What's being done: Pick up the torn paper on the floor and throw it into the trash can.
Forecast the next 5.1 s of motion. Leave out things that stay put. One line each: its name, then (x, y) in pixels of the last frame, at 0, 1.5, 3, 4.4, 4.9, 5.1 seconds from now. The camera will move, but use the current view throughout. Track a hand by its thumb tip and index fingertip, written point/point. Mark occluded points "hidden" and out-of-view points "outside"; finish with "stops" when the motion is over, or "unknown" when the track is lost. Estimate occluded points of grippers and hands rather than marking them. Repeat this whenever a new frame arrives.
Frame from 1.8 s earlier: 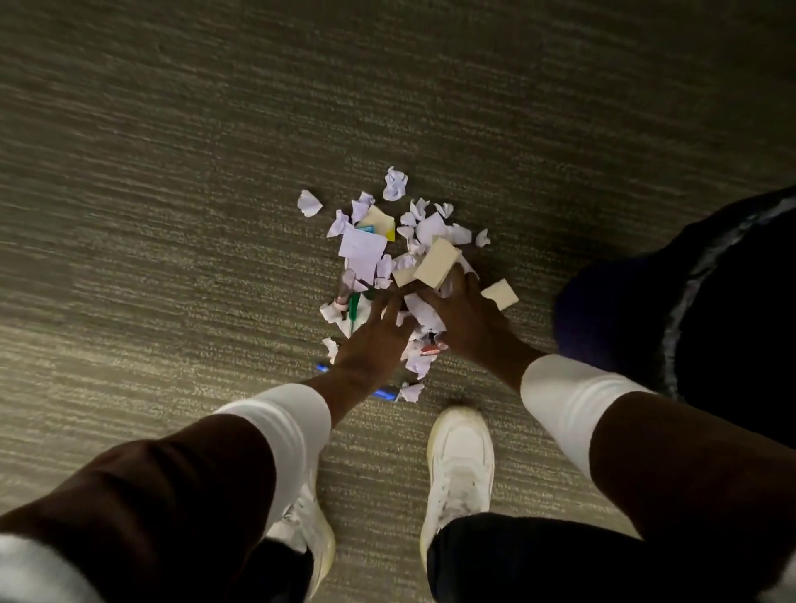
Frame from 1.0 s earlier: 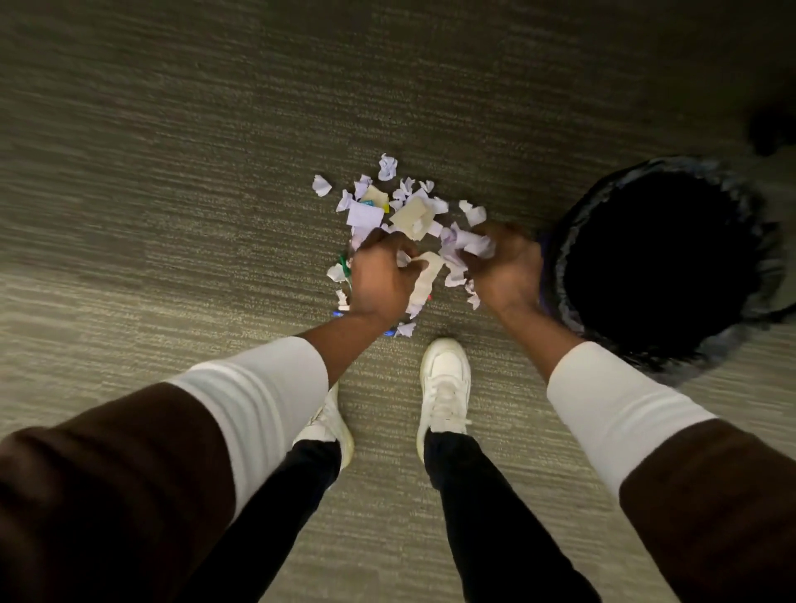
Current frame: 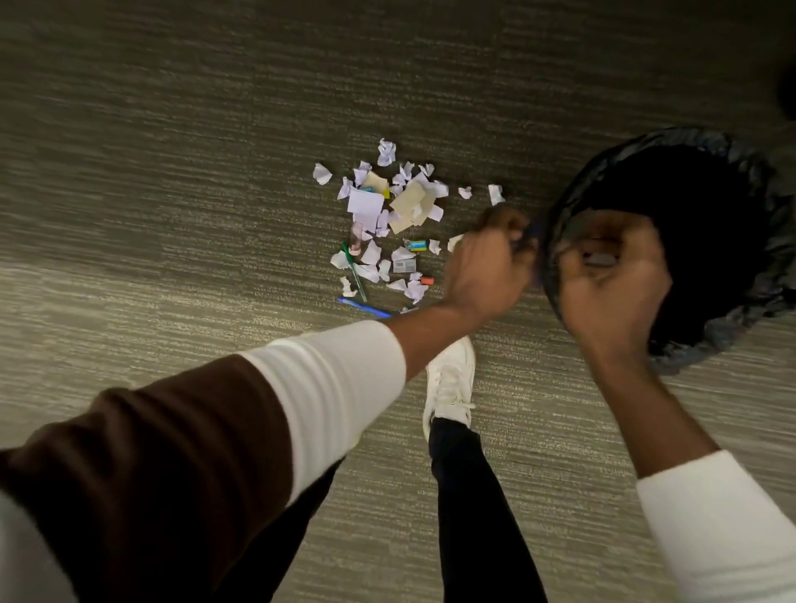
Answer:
handful of torn paper: (366, 204) (366, 204) (366, 204) (387, 239) (428, 241) (487, 244)
handful of beige and white paper: (413, 204) (413, 204) (413, 204) (419, 235) (459, 271) (526, 286)
left hand: (527, 247)/(523, 228) (383, 290)/(391, 284) (466, 283)/(476, 269) (368, 241)/(383, 229) (423, 254)/(429, 238) (492, 252)/(488, 247)
right hand: (572, 247)/(591, 225) (432, 281)/(426, 263) (525, 272)/(533, 254) (410, 241)/(418, 225) (448, 277)/(452, 262) (505, 286)/(517, 274)

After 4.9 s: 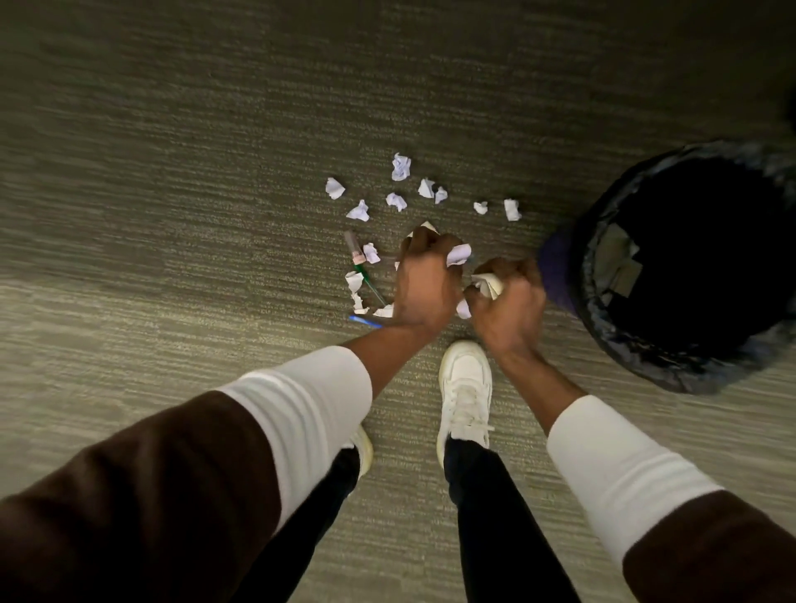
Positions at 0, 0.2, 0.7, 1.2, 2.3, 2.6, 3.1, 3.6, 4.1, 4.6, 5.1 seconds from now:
beige paper piece: hidden (429, 240) (429, 240) (429, 240) (429, 240) (431, 240) (438, 248) (444, 280) (671, 262) hidden hidden
handful of torn paper: (456, 255) (528, 257) (669, 260) (658, 249) hidden hidden hidden hidden hidden hidden hidden
handful of beige and white paper: (488, 286) (566, 301) (704, 290) hidden hidden hidden hidden hidden hidden hidden hidden
small crumpled paper scrap: hidden hidden (521, 303) hidden (485, 293) (485, 293) (485, 291) (495, 314) (654, 326) hidden hidden
left hand: (451, 268)/(456, 252) (531, 266)/(526, 260) (691, 275)/(635, 211) (511, 313)/(520, 310) (421, 257)/(427, 241) (424, 261)/(415, 229) (434, 261)/(416, 235) (431, 290)/(424, 270) (619, 267)/(596, 263) unknown
right hand: (476, 293)/(479, 276) (544, 302)/(556, 288) (671, 291)/(693, 290) (603, 309)/(603, 304) (483, 299)/(480, 292) (480, 299)/(479, 293) (480, 298)/(478, 292) (489, 316)/(485, 310) (634, 313)/(638, 305) (755, 311)/(754, 297) (456, 346)/(464, 318)

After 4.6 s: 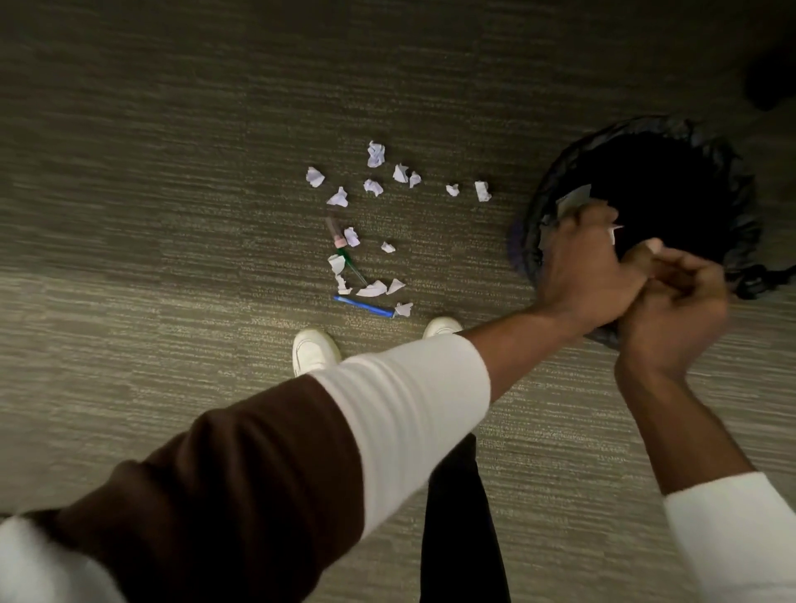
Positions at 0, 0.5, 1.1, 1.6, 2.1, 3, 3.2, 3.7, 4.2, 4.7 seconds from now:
bunch of white paper scraps: (372, 290) (371, 288) (371, 287) (392, 297) (428, 300) hidden hidden hidden hidden hidden
bunch of crumpled paper: (376, 154) (376, 154) (376, 154) (376, 154) (376, 154) (376, 154) (376, 154) (376, 154) (379, 157) (366, 181)
bunch of crumpled paper: (483, 190) (483, 190) (483, 190) (483, 190) (483, 190) (483, 190) (483, 190) (483, 190) (437, 183) (394, 176)
right hand: (659, 266)/(662, 255) (423, 317)/(431, 291) (407, 309)/(370, 290) (407, 302)/(400, 294) (433, 308)/(433, 303) (668, 254)/(656, 255) (614, 234)/(608, 230) (414, 227)/(456, 194) (419, 191)/(469, 170) (382, 183)/(386, 166)

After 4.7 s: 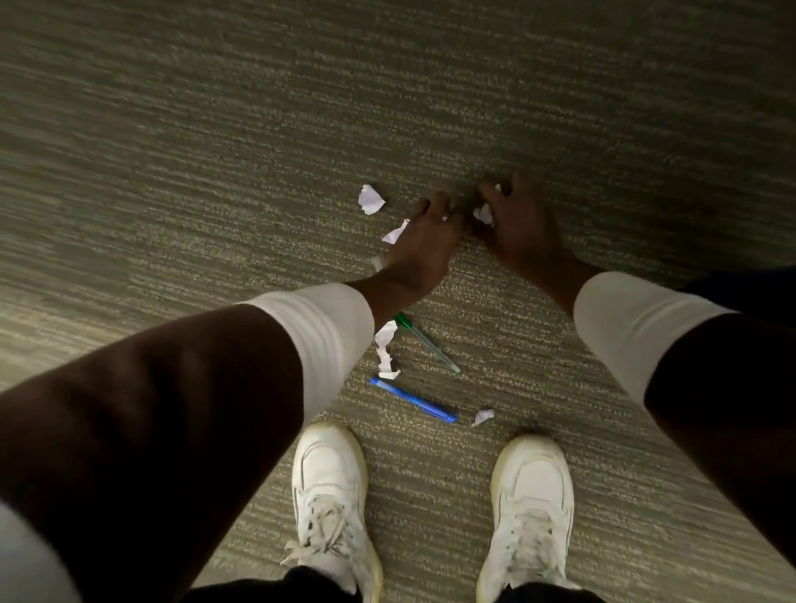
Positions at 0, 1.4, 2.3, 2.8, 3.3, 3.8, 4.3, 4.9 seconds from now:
pair of crumpled paper scraps: (371, 199) (371, 199) (371, 199) (371, 199) (413, 239) (333, 275) (365, 363) outside
bunch of white paper scraps: (386, 348) (386, 348) (386, 348) (386, 348) (386, 348) (404, 382) (428, 427) outside
right hand: (473, 221)/(482, 197) outside (501, 453)/(479, 414) (468, 421)/(464, 393) (420, 367)/(414, 367) (394, 368)/(384, 360) (466, 431)/(446, 424) outside

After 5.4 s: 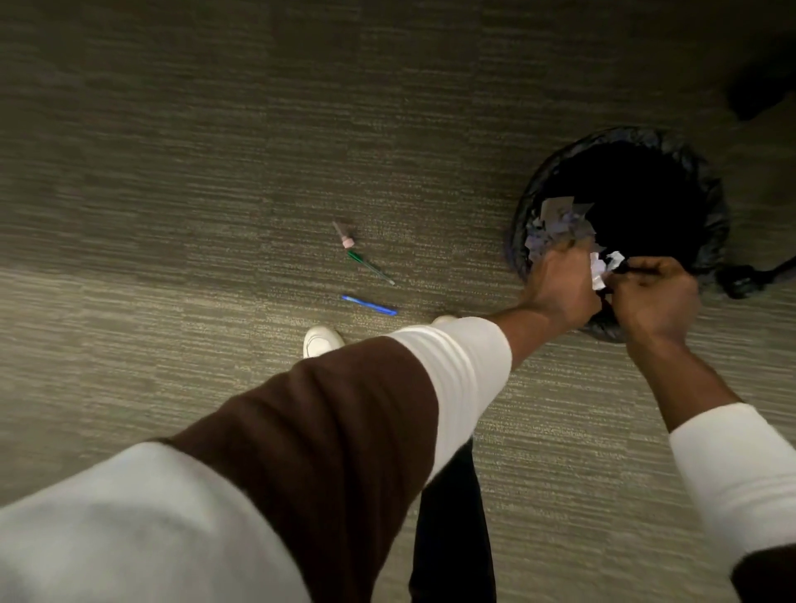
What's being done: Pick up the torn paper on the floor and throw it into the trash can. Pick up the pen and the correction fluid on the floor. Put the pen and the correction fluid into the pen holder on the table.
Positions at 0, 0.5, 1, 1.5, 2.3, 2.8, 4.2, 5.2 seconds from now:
blue pen: (369, 305) (369, 305) (369, 305) (369, 305) (378, 284) (362, 249) (407, 261) hidden
green-capped pen: (371, 266) (371, 266) (371, 266) (371, 266) (371, 266) (360, 257) (394, 212) hidden
pink-capped correction fluid: (343, 235) (343, 235) (343, 235) (340, 242) (335, 254) (325, 264) (257, 232) hidden
left hand: (582, 289)/(580, 258) (490, 309)/(495, 311) (354, 279)/(352, 284) (337, 242)/(356, 227) (332, 260)/(330, 252) (329, 271)/(322, 266) (279, 250)/(258, 237) unknown
right hand: (601, 278)/(617, 271) (530, 271)/(525, 265) (404, 288)/(409, 285) (378, 320)/(383, 301) (378, 275)/(389, 273) (354, 264)/(365, 250) (376, 221)/(364, 229) unknown

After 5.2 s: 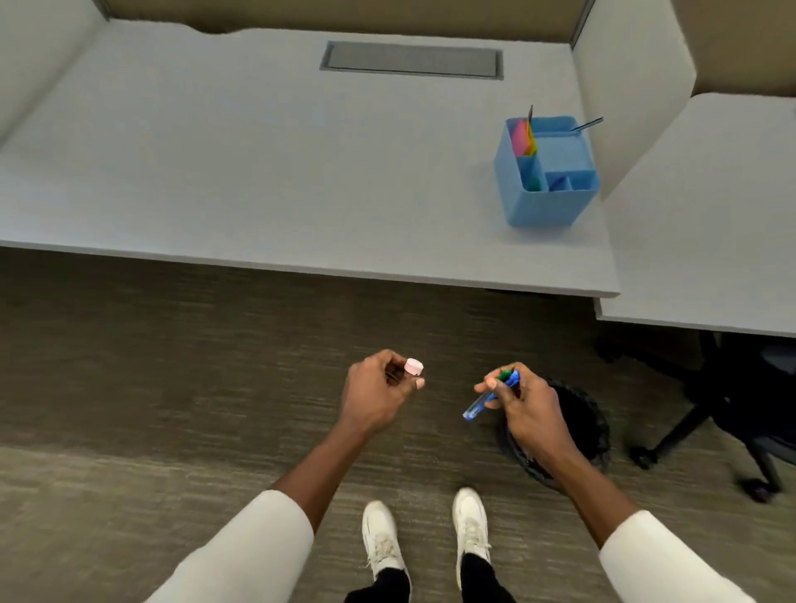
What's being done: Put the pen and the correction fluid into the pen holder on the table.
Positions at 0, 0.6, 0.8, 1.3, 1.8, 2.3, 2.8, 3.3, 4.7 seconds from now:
blue pen: (490, 397) (548, 310) (577, 255) (632, 149) (592, 158) (562, 164) stops
green-capped pen: (494, 387) (547, 302) (576, 249) (631, 144) (585, 155) (572, 158) (559, 161) (547, 164) (547, 164)
pink-capped correction fluid: (412, 369) (458, 291) (478, 254) (519, 186) (523, 139) (559, 128) (624, 128) (604, 160) hidden
left hand: (423, 382)/(412, 372) (466, 296)/(463, 274) (492, 249)/(484, 230) (532, 180)/(522, 161) (537, 131)/(523, 119) (569, 125)/(560, 114) (570, 122)/(555, 126) (526, 180)/(517, 186) (524, 183)/(501, 203)
right hand: (491, 381)/(488, 383) (551, 291)/(550, 289) (577, 245)/(578, 238) (629, 139)/(635, 141) (580, 158)/(585, 158) (577, 149)/(595, 129) (604, 139)/(632, 110) (594, 167)/(608, 151) (550, 178)/(564, 170)

